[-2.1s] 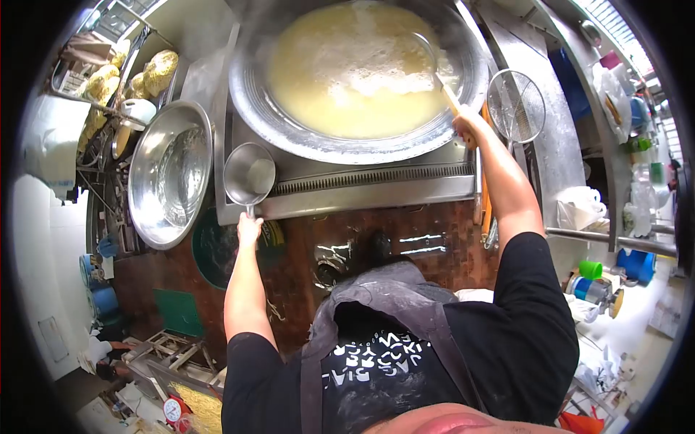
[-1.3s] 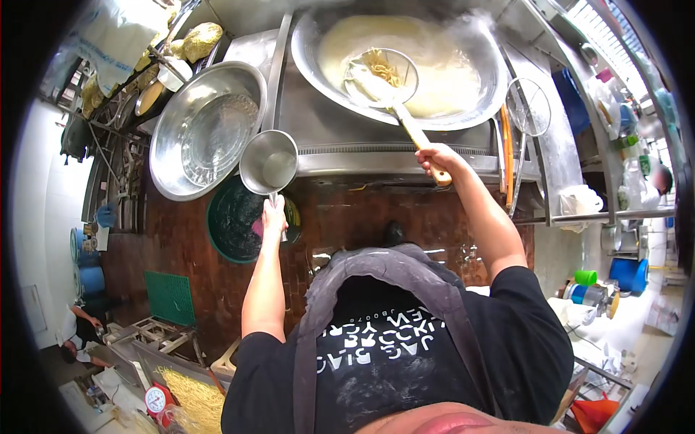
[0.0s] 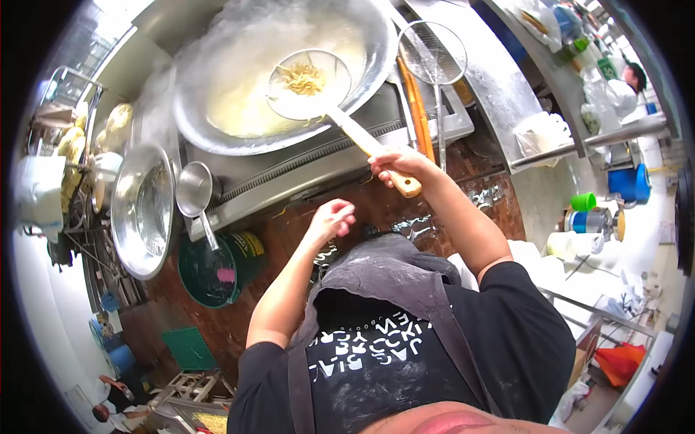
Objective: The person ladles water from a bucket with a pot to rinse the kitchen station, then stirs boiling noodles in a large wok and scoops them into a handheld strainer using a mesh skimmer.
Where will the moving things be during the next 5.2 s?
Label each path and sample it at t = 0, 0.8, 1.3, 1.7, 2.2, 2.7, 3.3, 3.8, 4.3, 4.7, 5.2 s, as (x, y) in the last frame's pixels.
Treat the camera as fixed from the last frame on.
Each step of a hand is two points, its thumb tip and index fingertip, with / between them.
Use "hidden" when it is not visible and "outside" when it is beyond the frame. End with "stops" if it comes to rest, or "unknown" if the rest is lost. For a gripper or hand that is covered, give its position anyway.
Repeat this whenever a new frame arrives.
wooden-handled mesh skimmer: (327, 106) (385, 56) (322, 45) (205, 114) (186, 190) (190, 161) (337, 13) (265, 55) (226, 108) (175, 163) (190, 176)
steel-handled wire strainer: (433, 61) (433, 61) (393, 23) (214, 142) (170, 218) (168, 211) (169, 179) (168, 176) (168, 190) (170, 210) (172, 210)
left hand: (351, 205)/(352, 207) (460, 170)/(458, 171) (395, 155)/(385, 150) (241, 289)/(234, 293) (205, 323)/(201, 326) (196, 318)/(200, 324) (194, 311)/(200, 317) (197, 306)/(205, 310) (193, 307)/(199, 303) (190, 318)/(195, 315) (192, 317)/(197, 315)
right hand: (371, 160)/(374, 163) (418, 109)/(420, 113) (384, 81)/(375, 86) (281, 149)/(281, 144) (267, 219)/(252, 204) (259, 213)/(251, 195) (352, 44)/(356, 47) (286, 71)/(291, 71) (257, 137)/(264, 138) (224, 206)/(230, 204) (265, 212)/(253, 191)

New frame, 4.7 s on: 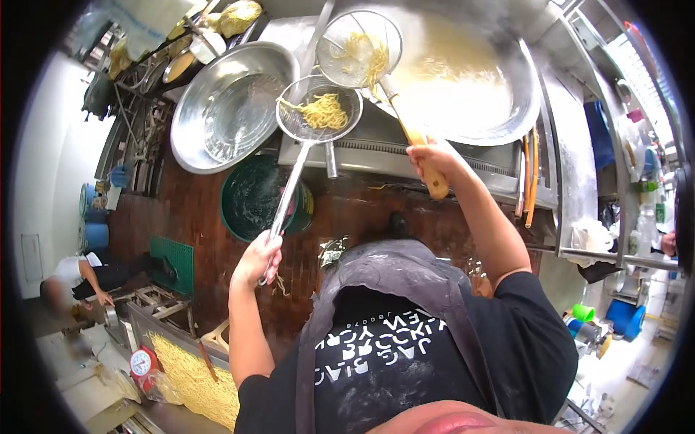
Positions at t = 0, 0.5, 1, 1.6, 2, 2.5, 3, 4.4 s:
wooden-handled mesh skimmer: (381, 80) (366, 101) (523, 70) (501, 118) (458, 116) (404, 93) (380, 88) (443, 67)
steel-handled wire strainer: (317, 117) (305, 132) (370, 76) (385, 79) (367, 106) (335, 126) (339, 108) (364, 68)
left hand: (281, 240)/(283, 240) (279, 240)/(281, 241) (296, 236)/(297, 234) (301, 235)/(305, 235) (289, 236)/(291, 241) (283, 241)/(280, 246) (285, 239)/(286, 242) (301, 233)/(304, 235)
right hand: (407, 152)/(413, 154) (422, 180)/(423, 157) (522, 99)/(525, 96) (513, 147)/(517, 150) (479, 163)/(481, 167) (445, 179)/(447, 173) (439, 169)/(439, 144) (459, 101)/(463, 103)

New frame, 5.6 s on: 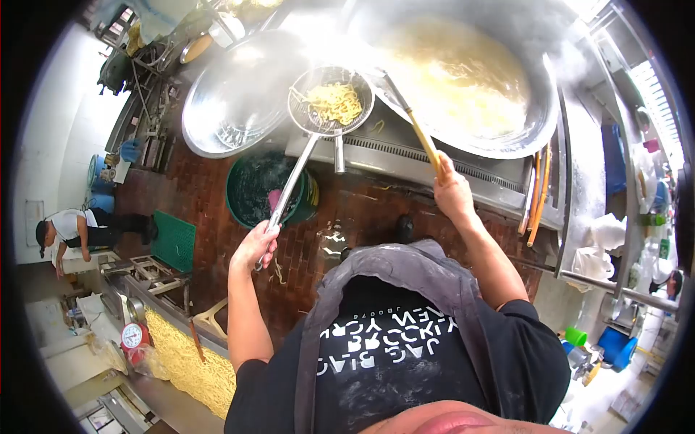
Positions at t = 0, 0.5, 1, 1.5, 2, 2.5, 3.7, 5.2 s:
wooden-handled mesh skimmer: (393, 88) (541, 64) (502, 90) (452, 99) (415, 92) (397, 95) (485, 134) (436, 86)
steel-handled wire strainer: (329, 110) (337, 99) (339, 99) (335, 107) (329, 112) (329, 110) (335, 106) (342, 117)
left hand: (279, 228)/(279, 231) (302, 230)/(303, 230) (302, 231)/(304, 229) (289, 237)/(291, 233) (284, 235)/(285, 236) (285, 233)/(287, 233) (283, 231)/(286, 232) (305, 238)/(306, 239)
right hand: (440, 177)/(443, 154) (542, 97)/(545, 96) (518, 122)/(516, 125) (471, 152)/(473, 157) (441, 187)/(445, 183) (442, 182)/(445, 164) (493, 174)/(496, 177) (469, 200)/(479, 182)

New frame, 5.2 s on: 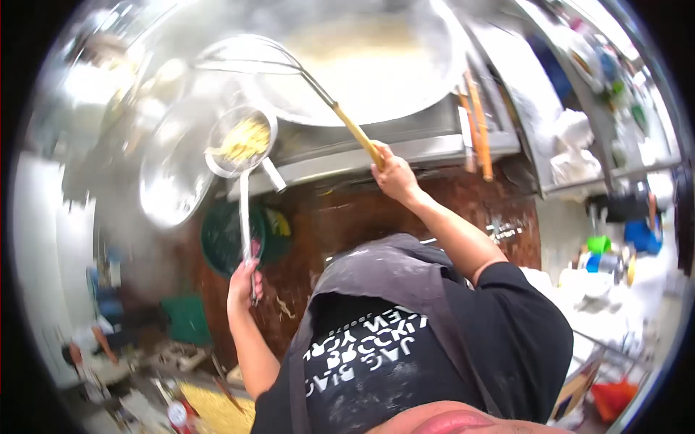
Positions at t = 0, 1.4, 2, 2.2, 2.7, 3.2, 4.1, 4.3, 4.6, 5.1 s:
wooden-handled mesh skimmer: (309, 82) (484, 87) stops
steel-handled wire strainer: (241, 150) (252, 135) (150, 173) (120, 206) (118, 213) (144, 203) (149, 208) (150, 211) (145, 203) (100, 213)
left hand: (254, 262)/(257, 263) (297, 245)/(290, 251) (197, 263)/(201, 257) (155, 268)/(159, 264) (137, 238)/(137, 243) (156, 214)/(154, 216) (157, 220)/(154, 219) (168, 226)/(163, 224) (162, 229)/(158, 227) (149, 246)/(149, 252)
right hand: (379, 164)/(380, 143) (462, 154)/(461, 150) (404, 189)/(399, 185) (414, 207)/(413, 204) (335, 236)/(339, 235) (327, 260)/(335, 258) (325, 269)/(334, 268) (330, 272)/(337, 271) (326, 258)/(332, 256) (361, 230)/(366, 227)

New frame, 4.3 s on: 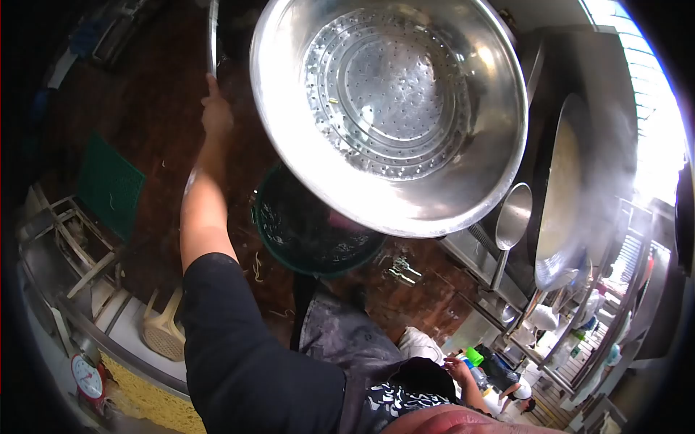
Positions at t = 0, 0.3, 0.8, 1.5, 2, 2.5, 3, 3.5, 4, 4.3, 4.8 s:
steel dipper pot with handle: (513, 218) (513, 218) (513, 218) (513, 218) (513, 219) (487, 184) (393, 295) (309, 213) (335, 210) (297, 260) (243, 174)
steel-handled wire strainer: (213, 27) (220, 6) hidden (576, 308) (559, 297) (564, 284) stops
left hand: (223, 91)/(215, 76) (206, 88)/(200, 73) (256, 246)/(243, 263) (530, 342)/(531, 340) (530, 287)/(525, 284) (520, 249)/(511, 245) (446, 355)/(440, 346) (333, 257)/(325, 256) (344, 252)/(340, 253) (340, 326)/(329, 318) (338, 361)/(314, 354)
right hand: (445, 362)/(443, 359) (451, 351)/(448, 346) (477, 342)/(476, 338) (536, 337)/(540, 333) (521, 331)/(526, 327) (521, 322)/(518, 319) (523, 325)/(524, 320) (460, 324)/(458, 316) (444, 317)/(442, 310) (431, 300)/(427, 294) (350, 188)/(346, 175)

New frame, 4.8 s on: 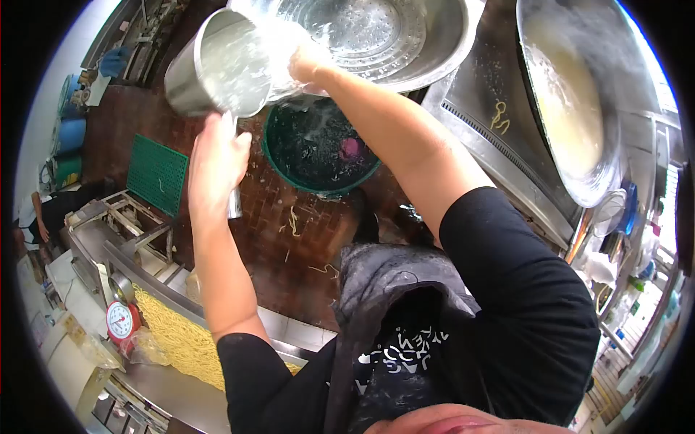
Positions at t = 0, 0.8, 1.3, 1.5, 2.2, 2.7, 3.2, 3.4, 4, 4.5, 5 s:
steel dipper pot with handle: (219, 67) (226, 139) (321, 139) (349, 140) (316, 163) (397, 53) (443, 10) (447, 8) (427, 16) (434, 24) (442, 29)
left hand: (247, 138)/(231, 132) (274, 170)/(264, 170) (329, 163)/(326, 165) (347, 161)/(343, 162) (362, 221)/(349, 209) (468, 114)/(451, 103) (493, 52)/(475, 41) (498, 49)/(482, 37) (472, 59)/(451, 40) (473, 70)/(449, 52) (474, 78)/(463, 61)
right hand: (302, 76)/(300, 71) (433, 110)/(437, 90) (430, 114)/(431, 90) (431, 115)/(433, 91) (443, 110)/(453, 88) (483, 64)/(486, 54) (469, 38)/(470, 37) (461, 33)/(460, 34) (458, 74)/(459, 58) (486, 119)/(487, 113) (475, 137)/(474, 135)

